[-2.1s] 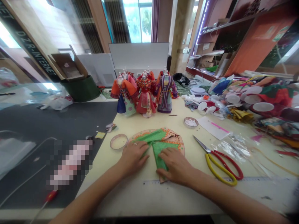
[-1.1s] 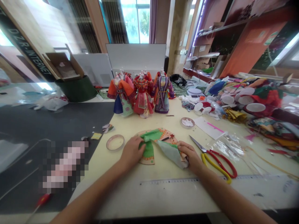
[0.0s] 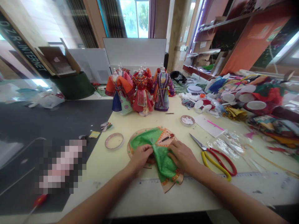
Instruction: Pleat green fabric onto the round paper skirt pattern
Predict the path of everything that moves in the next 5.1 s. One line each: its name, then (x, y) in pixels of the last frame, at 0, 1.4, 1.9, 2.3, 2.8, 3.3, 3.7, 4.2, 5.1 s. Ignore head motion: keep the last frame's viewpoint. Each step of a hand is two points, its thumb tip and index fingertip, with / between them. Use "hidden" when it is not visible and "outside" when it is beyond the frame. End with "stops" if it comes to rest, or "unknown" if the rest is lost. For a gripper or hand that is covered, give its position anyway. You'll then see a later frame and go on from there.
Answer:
green skirt fabric with patterned border: (157, 152) (158, 151) (158, 151) (157, 151) (158, 151) (159, 147) (164, 156) (166, 151) (152, 151)
left hand: (155, 149)/(155, 152) (157, 148)/(156, 152) (155, 145)/(154, 150) (155, 146)/(153, 151) (154, 151)/(154, 146) (155, 161)/(157, 157) (147, 133)/(148, 133) (140, 124)/(138, 128) (138, 131)/(135, 124)
right hand: (170, 153)/(169, 152) (162, 148)/(163, 152) (167, 143)/(165, 147) (170, 150)/(169, 145) (174, 145)/(172, 146) (181, 168)/(183, 173) (181, 143)/(181, 145) (189, 132)/(190, 136) (175, 120)/(173, 116)

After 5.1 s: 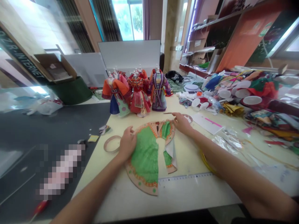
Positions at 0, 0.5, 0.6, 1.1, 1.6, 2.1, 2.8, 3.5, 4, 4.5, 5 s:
green skirt fabric with patterned border: (151, 152) (152, 156) (153, 156) (157, 155) (156, 150) (155, 150) (156, 149) (157, 149) (160, 147) (159, 148) (157, 145)
left hand: (136, 133)/(133, 126) (154, 146)/(158, 139) (156, 143)/(158, 138) (161, 139)/(162, 137) (156, 131)/(158, 131) (147, 132)/(149, 127) (139, 128)/(139, 130) (150, 147)/(149, 145) (139, 126)/(144, 123) (150, 166)/(148, 168) (150, 161)/(148, 159)
right hand: (172, 119)/(170, 116) (170, 152)/(172, 152) (176, 146)/(177, 150) (194, 143)/(190, 142) (180, 164)/(181, 165) (155, 178)/(156, 181) (180, 152)/(180, 156) (186, 158)/(187, 160) (167, 188)/(160, 184) (174, 130)/(173, 128) (176, 134)/(177, 132)

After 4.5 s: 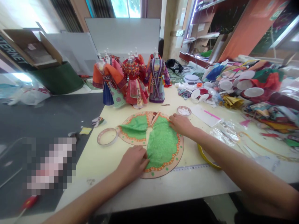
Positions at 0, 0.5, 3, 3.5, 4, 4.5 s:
green skirt fabric with patterned border: (155, 141) (155, 137) (154, 149) (155, 149) (151, 149) (149, 145)
left hand: (146, 160)/(144, 161) (146, 154)/(143, 152) (150, 152)/(149, 142) (158, 149)/(154, 146) (154, 131)/(154, 133) (153, 132)/(155, 133)

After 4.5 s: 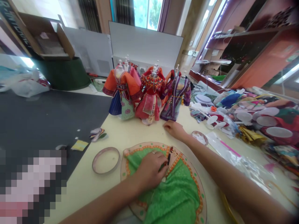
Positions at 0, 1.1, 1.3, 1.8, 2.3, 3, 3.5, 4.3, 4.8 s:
left hand: (168, 166)/(169, 166) (155, 148)/(158, 150) (155, 148)/(159, 149) (158, 150)/(160, 148) stops
right hand: (166, 127)/(163, 127) (158, 152)/(156, 155) (159, 151)/(154, 153) (167, 134)/(164, 133) (163, 129)/(163, 132) (161, 133)/(161, 128) (166, 127)/(166, 130) (163, 129)/(164, 131) (160, 132)/(161, 129)

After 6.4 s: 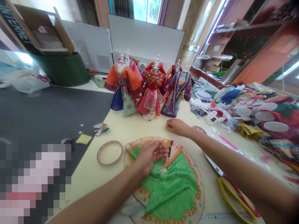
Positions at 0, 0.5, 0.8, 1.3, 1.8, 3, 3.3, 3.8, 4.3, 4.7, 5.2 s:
pink pen-shaped tool: (230, 142) (230, 142) (230, 142) (230, 142) (230, 142) (230, 139) (226, 142) (185, 170) (180, 167) stops
left hand: (159, 142)/(163, 142) (159, 142)/(164, 142) (159, 142)/(164, 142) (163, 144)/(169, 145) (169, 153)/(174, 152) (155, 157)/(160, 157) (161, 161)/(165, 159) (160, 164)/(160, 169) (161, 166)/(157, 174) (161, 168)/(158, 178) (158, 166)/(161, 174)
right hand: (168, 127)/(168, 129) (167, 129)/(164, 129) (173, 131)/(169, 133) (176, 148)/(167, 148) (182, 166)/(173, 160) (232, 141)/(233, 138) (234, 148)/(230, 146) (194, 176)/(188, 173) (186, 168)/(183, 167) stops

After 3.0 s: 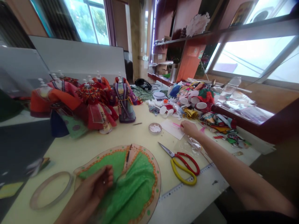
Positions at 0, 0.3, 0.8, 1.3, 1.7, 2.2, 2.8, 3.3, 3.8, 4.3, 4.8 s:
pink pen-shaped tool: (178, 125) (169, 130) (127, 170) (125, 169) (128, 168) (128, 168) (126, 168) (129, 166) (133, 162) (139, 155) (132, 182)
left hand: (107, 170)/(111, 168) (113, 171)/(116, 167) (102, 175)/(107, 180) (106, 177)/(105, 186) (109, 178)/(107, 190) (106, 178)/(111, 185) (111, 183)/(107, 196) (114, 179)/(108, 195) unknown
right hand: (179, 127)/(180, 124) (174, 132)/(173, 132) (135, 171)/(129, 171) (129, 167)/(128, 167) (132, 164)/(132, 165) (132, 165)/(131, 166) (131, 161)/(129, 166) (131, 161)/(129, 166) (136, 157)/(134, 162) (142, 153)/(141, 153) (135, 184)/(128, 184)

